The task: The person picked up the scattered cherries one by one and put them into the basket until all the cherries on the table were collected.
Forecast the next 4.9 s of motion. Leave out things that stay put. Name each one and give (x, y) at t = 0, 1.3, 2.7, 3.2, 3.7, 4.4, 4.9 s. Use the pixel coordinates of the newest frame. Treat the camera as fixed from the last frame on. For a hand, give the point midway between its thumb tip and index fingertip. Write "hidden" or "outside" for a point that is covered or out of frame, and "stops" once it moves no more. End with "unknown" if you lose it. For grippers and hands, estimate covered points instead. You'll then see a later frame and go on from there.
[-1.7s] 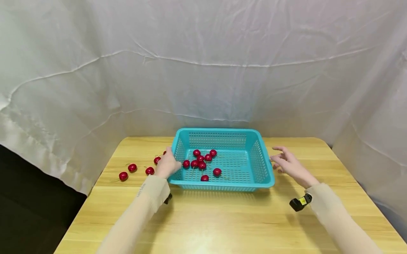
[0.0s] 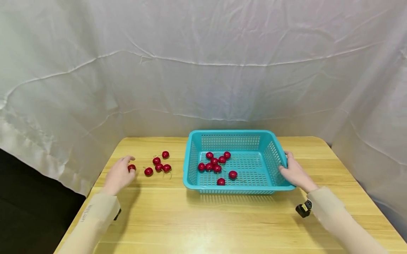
red cherry: hidden (124, 178) (138, 167) (157, 150) (186, 139) (215, 146) (228, 151)
left hand: (135, 164) (126, 181) (142, 168) (161, 151) (190, 139) (219, 148) (230, 152)
right hand: (282, 159) (275, 163) (257, 192) stops

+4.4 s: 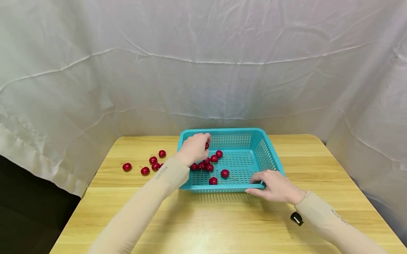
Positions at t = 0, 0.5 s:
red cherry: (207, 145) (219, 149)
left hand: (211, 147) (222, 151)

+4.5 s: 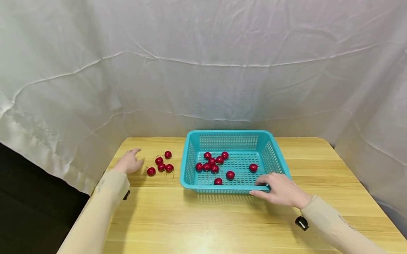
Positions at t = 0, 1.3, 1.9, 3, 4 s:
left hand: (143, 155) (143, 169) (142, 172) (142, 164) (166, 146)

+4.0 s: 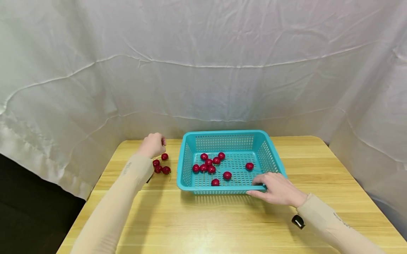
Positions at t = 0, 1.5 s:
left hand: (163, 148) (213, 145)

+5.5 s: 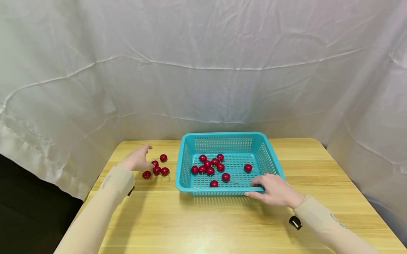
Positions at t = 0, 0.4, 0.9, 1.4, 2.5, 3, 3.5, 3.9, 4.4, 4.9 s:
left hand: (155, 156) (154, 165) (152, 173) (153, 176) (150, 179) (145, 177) (143, 172) (142, 166) (147, 158) (163, 146)

